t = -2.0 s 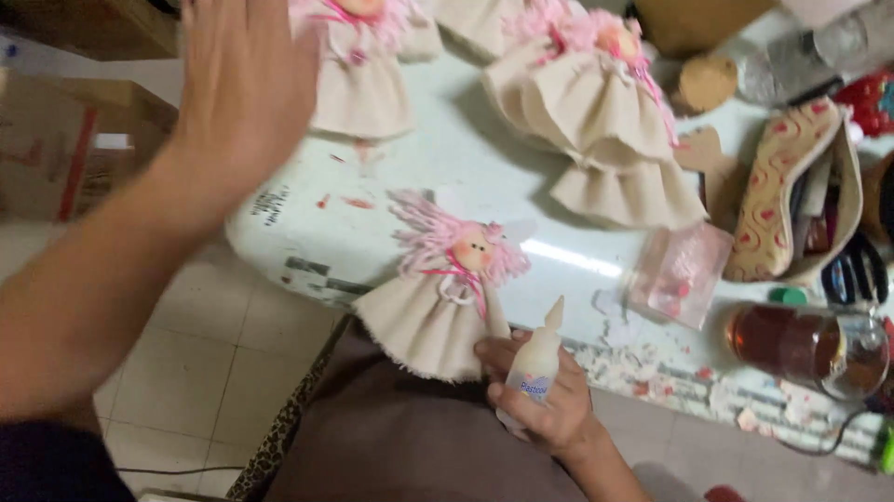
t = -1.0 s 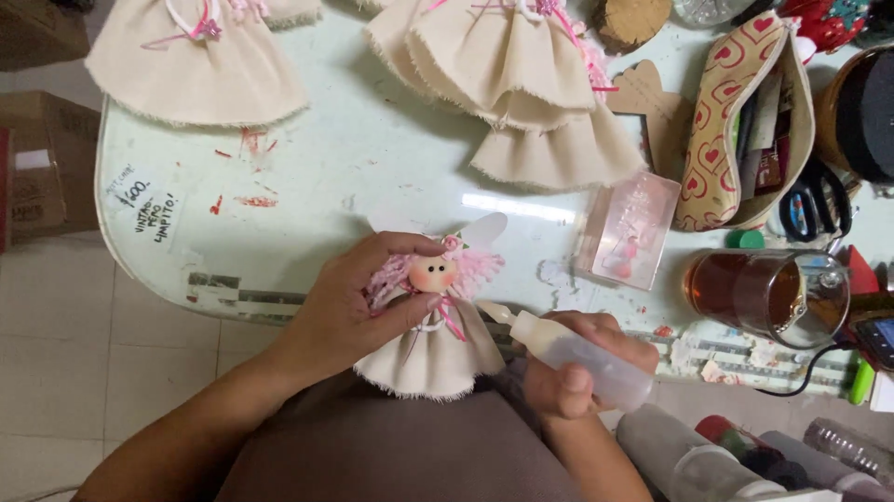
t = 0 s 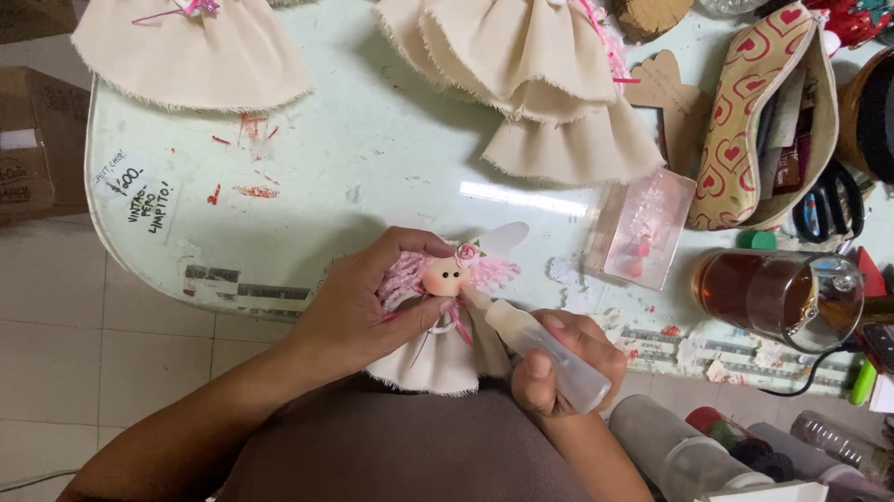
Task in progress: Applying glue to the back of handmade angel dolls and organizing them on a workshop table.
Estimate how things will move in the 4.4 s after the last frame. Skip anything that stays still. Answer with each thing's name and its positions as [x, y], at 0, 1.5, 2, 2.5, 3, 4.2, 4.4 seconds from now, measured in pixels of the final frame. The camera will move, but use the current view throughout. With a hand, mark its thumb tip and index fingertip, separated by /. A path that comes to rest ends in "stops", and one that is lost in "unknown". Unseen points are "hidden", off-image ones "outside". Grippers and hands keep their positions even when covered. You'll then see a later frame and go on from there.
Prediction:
translucent glue squeeze bottle: [545, 356] [551, 355] [548, 357] [533, 343] [523, 346] stops
right hand: [541, 351]/[569, 340] [546, 351]/[586, 339] [541, 358]/[571, 348] [519, 353]/[551, 334] [506, 356]/[538, 339] [518, 356]/[542, 334] [509, 357]/[549, 343]

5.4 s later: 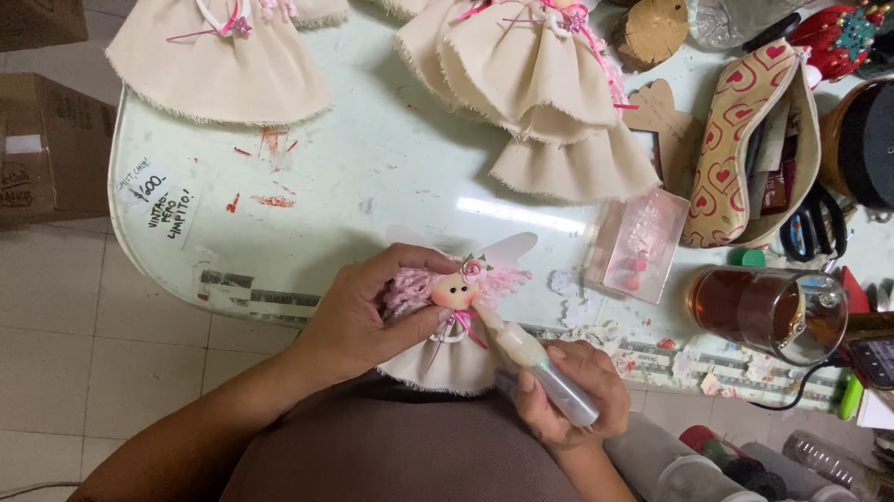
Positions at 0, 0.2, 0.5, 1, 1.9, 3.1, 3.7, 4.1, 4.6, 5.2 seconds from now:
translucent glue squeeze bottle: [543, 371] [540, 369] [560, 401] [519, 393] [511, 392] [522, 393] [530, 387] [516, 388] [517, 376] [529, 382]
right hand: [527, 370]/[561, 357] [526, 369]/[564, 359] [539, 400]/[580, 385] [502, 384]/[533, 374] [496, 383]/[525, 377] [505, 385]/[540, 379] [512, 374]/[544, 374] [501, 383]/[538, 363] [504, 370]/[521, 373] [514, 383]/[544, 361]

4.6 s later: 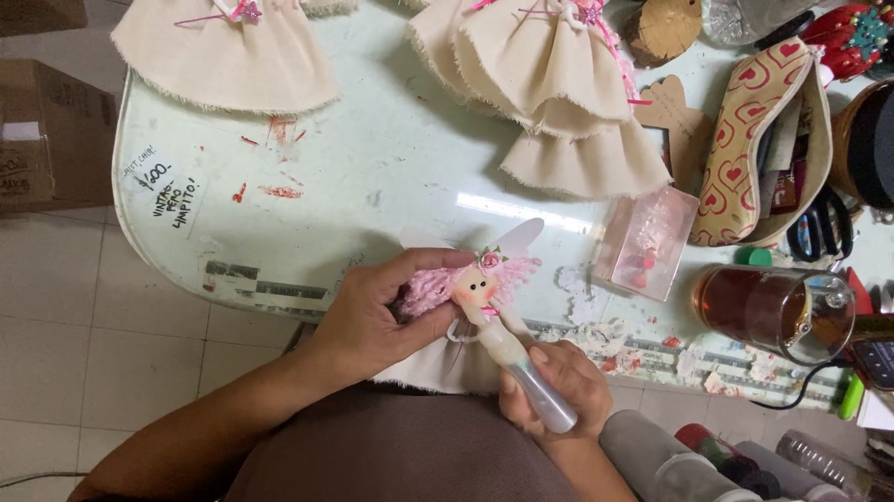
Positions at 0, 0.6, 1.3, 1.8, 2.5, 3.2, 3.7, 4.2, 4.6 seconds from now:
translucent glue squeeze bottle: [524, 372] [537, 378] [523, 378] [529, 383] [530, 384] [533, 390] [544, 384] stops
right hand: [510, 366]/[527, 370] [521, 379]/[552, 358] [509, 374]/[524, 377] [513, 384]/[546, 363] [516, 383]/[544, 374] [518, 391]/[549, 369] [529, 383]/[570, 368] [523, 386]/[555, 366] [528, 380]/[570, 368]

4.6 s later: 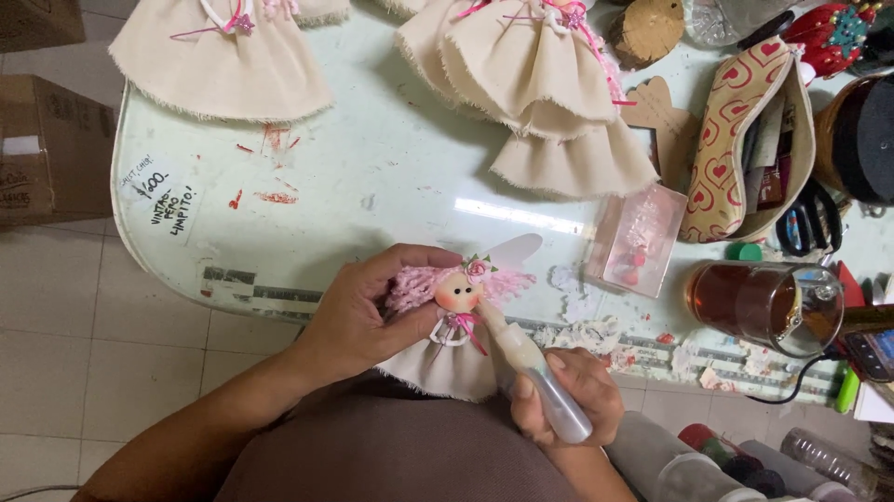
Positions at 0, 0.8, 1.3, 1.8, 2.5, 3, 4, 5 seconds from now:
pink-haired angel doll in cream dress: [450, 329] [441, 329] [220, 151] [219, 125] [235, 134] [235, 134] hidden hidden
translucent glue squeeze bottle: [541, 379] [554, 395] [556, 382] [558, 371] [609, 415] [630, 413] outside outside
pink-haired angel doll in cream dress: hidden outside outside outside outside outside [395, 193] [474, 278]
left hand: [441, 311]/[457, 269] [422, 310]/[441, 268] [179, 128]/outside [172, 93]/outside outside outside [517, 224]/[527, 183] [457, 292]/[462, 160]
right hand: [524, 378]/[564, 365] [536, 403]/[583, 389] unknown

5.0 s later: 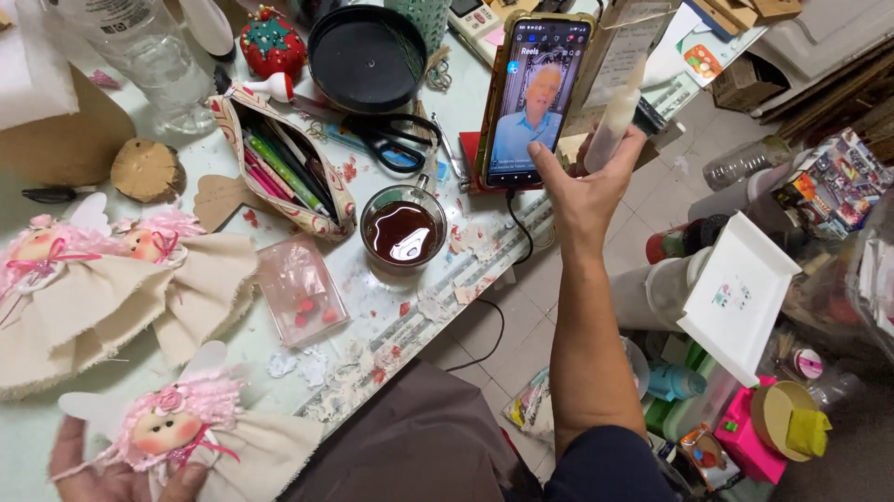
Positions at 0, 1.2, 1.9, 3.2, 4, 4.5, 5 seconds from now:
translucent glue squeeze bottle: [612, 128] [611, 131] [617, 122] [654, 136] [682, 184] [683, 172] [665, 187]
pink-haired angel doll in cream dress: [203, 446] [194, 450] [199, 447] [216, 450] [225, 449] stops
left hand: [206, 466]/[70, 406] [171, 457]/[107, 415] [182, 460]/[116, 415] [228, 474]/[152, 420] [239, 465]/[162, 420] stops
right hand: [534, 140]/[601, 121] [535, 148]/[600, 129] [553, 157]/[597, 122] [595, 142]/[634, 125] [679, 201]/[675, 198] [675, 197]/[721, 162] [678, 207]/[684, 170]

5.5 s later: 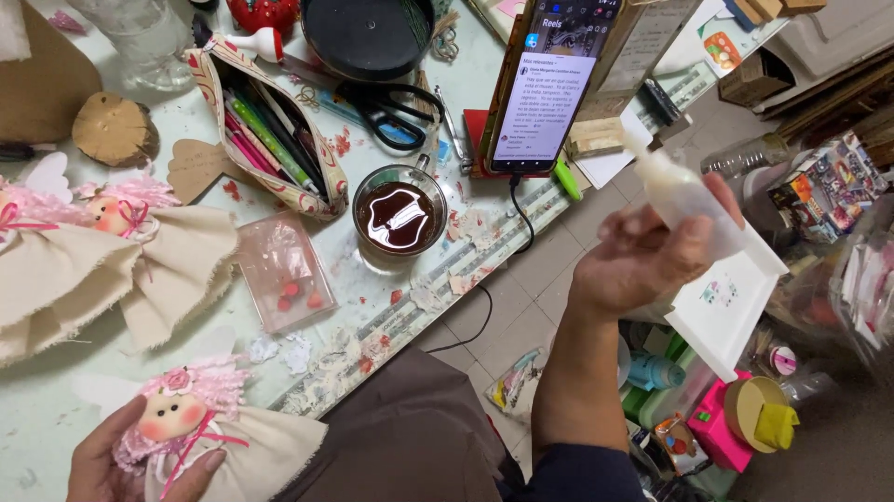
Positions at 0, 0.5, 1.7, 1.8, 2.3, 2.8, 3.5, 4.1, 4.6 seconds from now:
translucent glue squeeze bottle: [687, 202] [647, 161] [636, 93] [632, 94] [655, 107] [644, 107] [676, 129] [669, 154] [435, 415]
pink-haired angel doll in cream dress: [203, 438] [200, 441] [203, 445] [203, 445] [203, 444] [204, 443] [205, 442] [205, 444] [264, 414]
left hand: [223, 455]/[143, 402] [204, 454]/[139, 404] [212, 453]/[153, 402] [212, 449]/[152, 401] [213, 452]/[153, 402] [217, 457]/[153, 402] [224, 459]/[153, 403] [224, 454]/[156, 402] [272, 417]/[233, 367]
right hand: [697, 224]/[707, 188] [624, 172]/[670, 153] [547, 134]/[648, 65] [546, 133]/[640, 69] [575, 123]/[663, 86] [581, 114]/[653, 85] [649, 140]/[704, 115] [640, 162]/[689, 139] [435, 442]/[444, 375]

